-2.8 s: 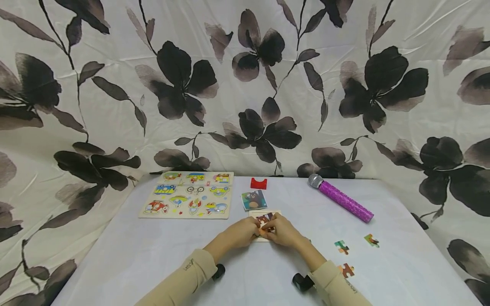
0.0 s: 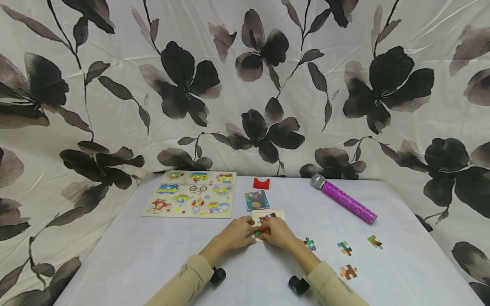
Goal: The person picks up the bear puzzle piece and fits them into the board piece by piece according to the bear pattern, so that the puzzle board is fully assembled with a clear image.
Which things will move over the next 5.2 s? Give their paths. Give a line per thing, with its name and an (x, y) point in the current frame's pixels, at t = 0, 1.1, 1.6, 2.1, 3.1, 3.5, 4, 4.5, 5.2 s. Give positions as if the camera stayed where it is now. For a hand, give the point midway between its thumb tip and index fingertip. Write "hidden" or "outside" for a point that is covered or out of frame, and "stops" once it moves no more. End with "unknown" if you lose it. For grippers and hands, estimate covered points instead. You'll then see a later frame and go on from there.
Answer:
dark green puzzle piece: (310, 244) (310, 244) (310, 244) (310, 244) (310, 244) (310, 245) (312, 199) (309, 181) (282, 232)
left hand: (250, 233) (253, 234) (260, 234) (264, 237) (270, 240) stops
right hand: (251, 231) (264, 219) (266, 219) (266, 218) (295, 217) (299, 245) (300, 197) (299, 179) (274, 226)

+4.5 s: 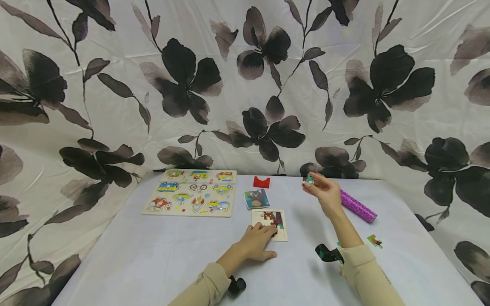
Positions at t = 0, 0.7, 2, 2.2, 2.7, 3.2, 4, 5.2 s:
dark green puzzle piece: (309, 179) (283, 231) (279, 234) (280, 234) (278, 233) (278, 234) (279, 231) (279, 229)
right hand: (300, 177) (275, 225) (270, 235) stops

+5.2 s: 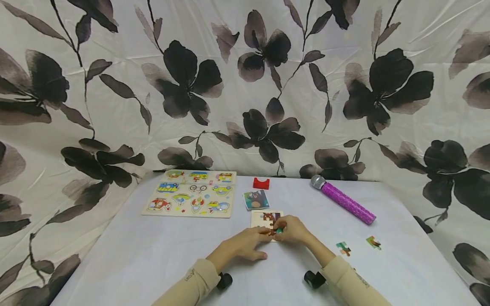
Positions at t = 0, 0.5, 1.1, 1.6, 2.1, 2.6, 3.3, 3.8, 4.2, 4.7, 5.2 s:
light green and brown puzzle piece: (344, 248) (344, 248) (344, 248) (344, 248) (344, 248) (343, 245) (304, 197) (294, 189) (287, 189) (288, 188) (283, 189)
left hand: (263, 245) (258, 242) (256, 241) (256, 242) (253, 236) stops
right hand: (268, 233) (266, 230) (270, 234) (275, 244) (321, 234) (334, 245) (297, 198) (284, 188) (278, 189) (277, 186) (276, 190)

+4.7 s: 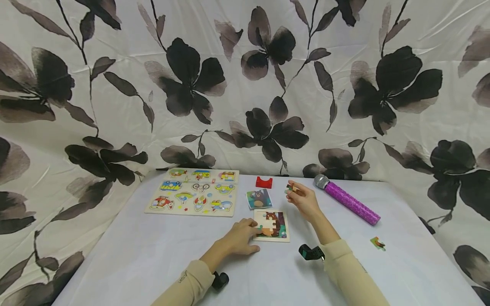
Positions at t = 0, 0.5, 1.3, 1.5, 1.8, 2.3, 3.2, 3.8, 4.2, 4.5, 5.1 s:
light green and brown puzzle piece: (291, 188) (286, 189) (276, 195) (271, 194) (266, 208) (262, 223) stops
right hand: (280, 186) (279, 190) (271, 192) (269, 193) (260, 204) (255, 220) (252, 224) (250, 222) (251, 225) stops

